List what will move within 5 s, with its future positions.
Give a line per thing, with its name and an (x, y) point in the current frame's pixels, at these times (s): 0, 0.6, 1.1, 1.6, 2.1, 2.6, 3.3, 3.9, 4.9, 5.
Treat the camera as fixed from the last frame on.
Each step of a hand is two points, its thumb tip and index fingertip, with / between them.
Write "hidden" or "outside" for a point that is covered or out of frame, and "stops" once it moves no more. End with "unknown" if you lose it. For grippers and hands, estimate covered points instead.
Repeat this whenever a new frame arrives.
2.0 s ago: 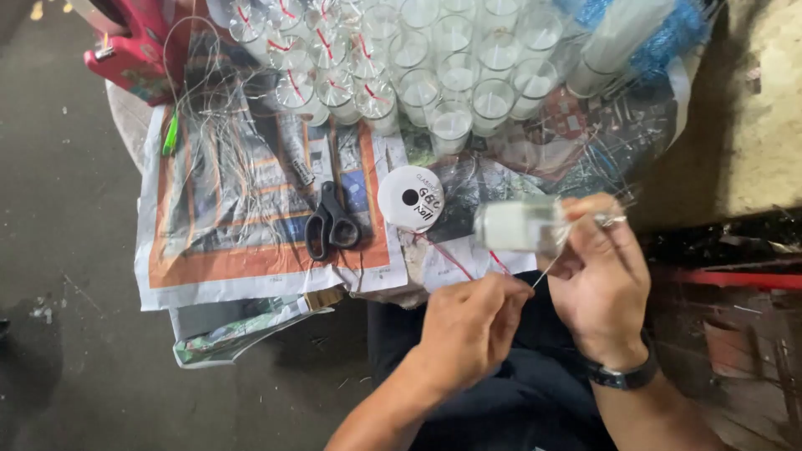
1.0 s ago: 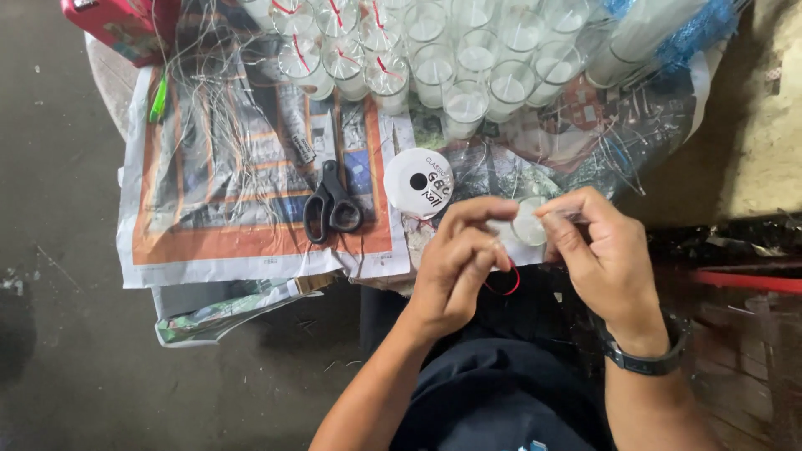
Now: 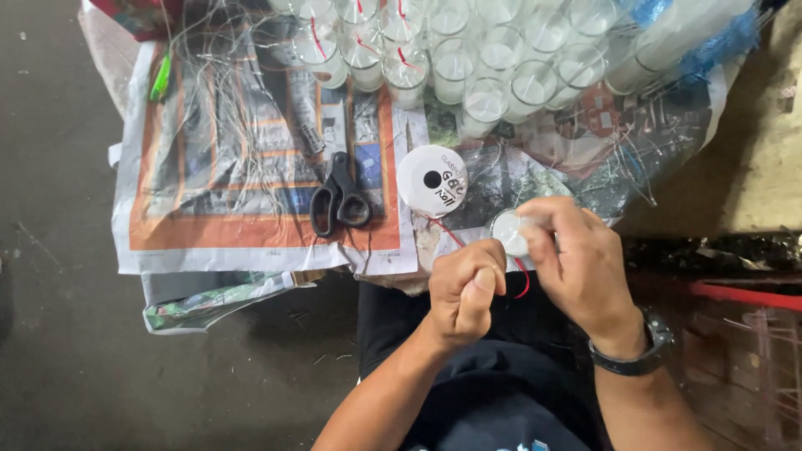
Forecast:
glass candle in clear wrap: (513, 233) (536, 243) (523, 237) (527, 233) (532, 242) (536, 241) (530, 235) (530, 235) (536, 229) (539, 227)
thin silver string: hidden hidden (536, 258) (561, 258) (536, 262) (535, 223) (541, 245) (530, 237) (524, 276) (529, 273)
left hand: (487, 265)/(502, 296) (516, 253)/(541, 280) (531, 242)/(528, 228) (539, 276)/(548, 269) (535, 216)/(535, 218) (538, 224)/(526, 228) (518, 221)/(501, 215) (525, 197)/(497, 211) (524, 212)/(525, 210) (523, 214)/(525, 208)
right hand: (525, 222)/(522, 208) (526, 234)/(522, 238) (523, 228)/(522, 230) (529, 222)/(523, 231) (535, 218)/(534, 222) (542, 220)/(536, 220) (585, 258)/(572, 280) (551, 284)/(548, 294) (527, 261)/(524, 263) (525, 259)/(520, 258)

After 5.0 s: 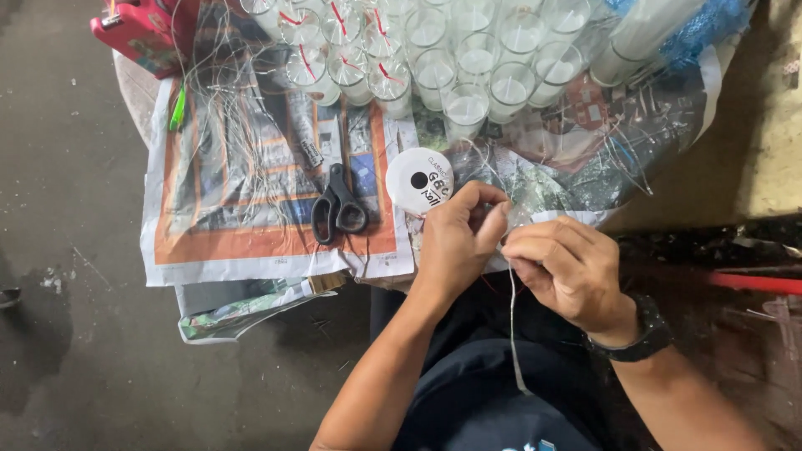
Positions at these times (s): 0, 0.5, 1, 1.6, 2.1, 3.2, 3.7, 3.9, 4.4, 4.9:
thin silver string: (509, 266) (490, 225) hidden hidden (517, 229) (522, 238) (519, 238) (520, 237) (516, 233) (526, 233)
left hand: (504, 210)/(506, 204) (502, 256)/(502, 254) (521, 206)/(523, 210) (513, 221)/(514, 233) (505, 220)/(494, 229) (519, 223)/(511, 234) (505, 228)/(500, 236) (511, 238)/(505, 245) (514, 229)/(513, 239) (482, 231)/(469, 234)
right hand: (499, 252)/(495, 251) (505, 222)/(506, 229) (528, 226)/(526, 227) (542, 219)/(528, 220) (542, 220)/(534, 227) (524, 237)/(523, 234) (529, 245)/(526, 222) (535, 228)/(531, 218) (518, 250)/(521, 230) (596, 242)/(581, 252)

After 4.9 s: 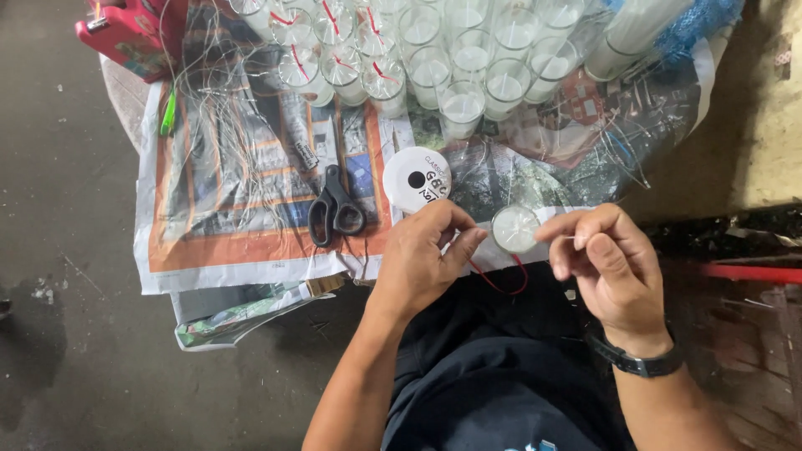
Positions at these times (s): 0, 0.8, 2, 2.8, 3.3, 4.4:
black-handled scissors: (332, 183) (332, 183) (330, 191) (500, 312) (505, 293) (379, 226)
white spool of red ribbon: (416, 179) (391, 143) (397, 155) stops
thin red ribbon: (508, 292) (508, 292) (508, 292) (508, 292) (508, 292) (464, 258)
left hand: (481, 231)/(469, 235) (437, 215)/(429, 186) (335, 226)/(315, 193) (500, 371)/(512, 324) (509, 341)/(519, 311) (394, 268)/(399, 257)
right hand: (597, 241)/(582, 250) (519, 244)/(542, 222) (512, 248)/(511, 228) (575, 215)/(558, 237) (583, 217)/(564, 241) (478, 275)/(489, 264)

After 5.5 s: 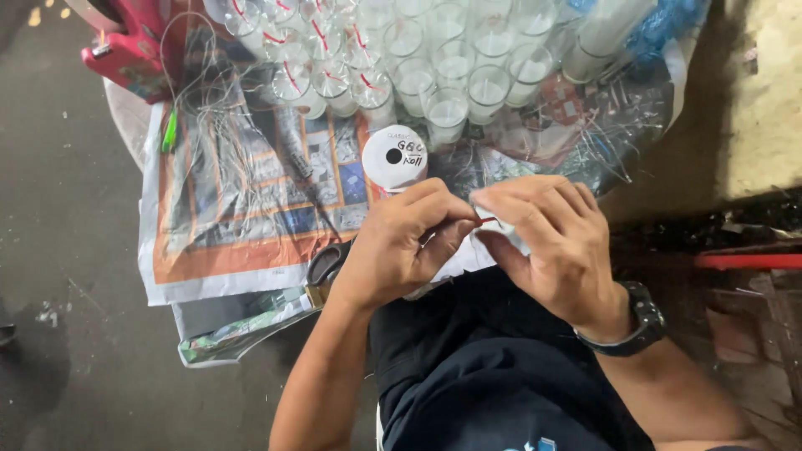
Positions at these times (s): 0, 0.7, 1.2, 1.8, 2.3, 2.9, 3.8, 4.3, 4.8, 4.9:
glass candle in clear wrap: (499, 222) (499, 222) (499, 222) (499, 222) (499, 222) (494, 222) (487, 223) (477, 223) stops
thin red ribbon: (485, 220) (485, 150) (497, 207) (499, 222) (501, 221) (496, 206) (493, 225) (484, 243) stops
left hand: (467, 223)/(476, 224) (475, 153)/(466, 166) (471, 208)/(462, 215) (504, 239)/(502, 236) (495, 225)/(497, 230) (498, 208)/(490, 201) (480, 215)/(482, 223) (476, 268)/(463, 270) (477, 265)/(469, 265) (478, 266)/(469, 268)
right hand: (479, 226)/(479, 197) (494, 140)/(499, 147) (529, 208)/(532, 210) (519, 224)/(511, 168) (503, 220)/(502, 210) (507, 217)/(504, 220) (499, 222)/(499, 220) (492, 213)/(493, 213) (484, 241)/(509, 186) (489, 237)/(500, 192)

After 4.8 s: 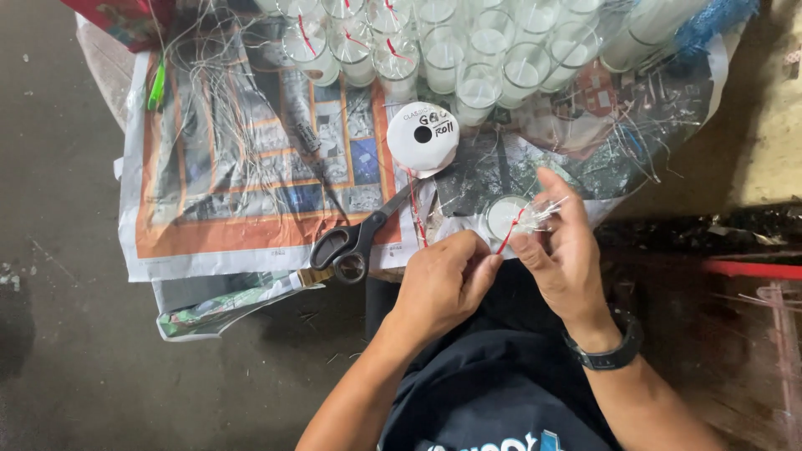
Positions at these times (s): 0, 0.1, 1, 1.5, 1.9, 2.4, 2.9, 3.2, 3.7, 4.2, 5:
glass candle in clear wrap: (510, 219) (507, 219) (504, 208) (495, 208) (512, 210) (530, 198) stops
black-handled scissors: (368, 225) (368, 225) (368, 225) (368, 225) (379, 220) (354, 237) (473, 301) (486, 288) (503, 269) (506, 265) (470, 276)
thin red ribbon: (509, 234) (508, 235) (512, 228) (491, 226) (474, 234) (474, 234) (538, 258) (556, 260) (558, 261) (562, 260) (521, 199)
left hand: (500, 260)/(489, 258) (501, 262)/(489, 262) (545, 298)/(519, 317) (498, 278)/(484, 300) (374, 250)/(363, 222) (323, 285)/(337, 242) (475, 368)/(483, 308) (489, 342)/(496, 298) (515, 318)/(512, 269) (514, 309)/(511, 258) (484, 308)/(485, 254)
right hand: (513, 236)/(540, 177) (516, 232)/(530, 183) (519, 197)/(507, 202) (508, 186)/(500, 195) (491, 239)/(530, 168) (532, 229)/(527, 211) (542, 227)/(539, 224) (549, 222)/(552, 225) (537, 223)/(542, 226) (545, 223)/(546, 227) (537, 216)/(565, 164)

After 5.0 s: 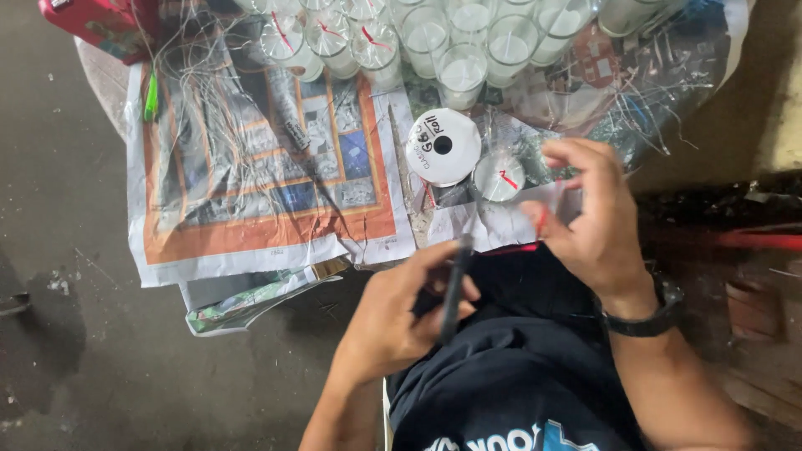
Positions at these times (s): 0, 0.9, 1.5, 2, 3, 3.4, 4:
glass candle in clear wrap: (499, 178) (498, 194) (501, 188) (427, 142) (342, 90) stops
black-handled scissors: (459, 269) (443, 179) (341, 180) (330, 205) (343, 192) (350, 186) (349, 188)
glass candle in clear wrap: (460, 75) (460, 75) (460, 75) (461, 76) (464, 78) (507, 77) (508, 196)
thin red ribbon: (508, 179) (508, 179) (508, 179) (436, 133) (338, 79) stops
left hand: (467, 303)/(467, 248) (401, 195)/(419, 162) (378, 223)/(341, 177) (364, 230)/(331, 198) (317, 218)/(319, 217) (336, 209)/(326, 194) (130, 93)/(134, 92)
right hand: (523, 204)/(550, 147) (504, 158)/(510, 157) (494, 225)/(498, 133) (409, 171)/(412, 95) (453, 104)/(460, 40) (547, 92)/(563, 78) (530, 233)/(535, 192)

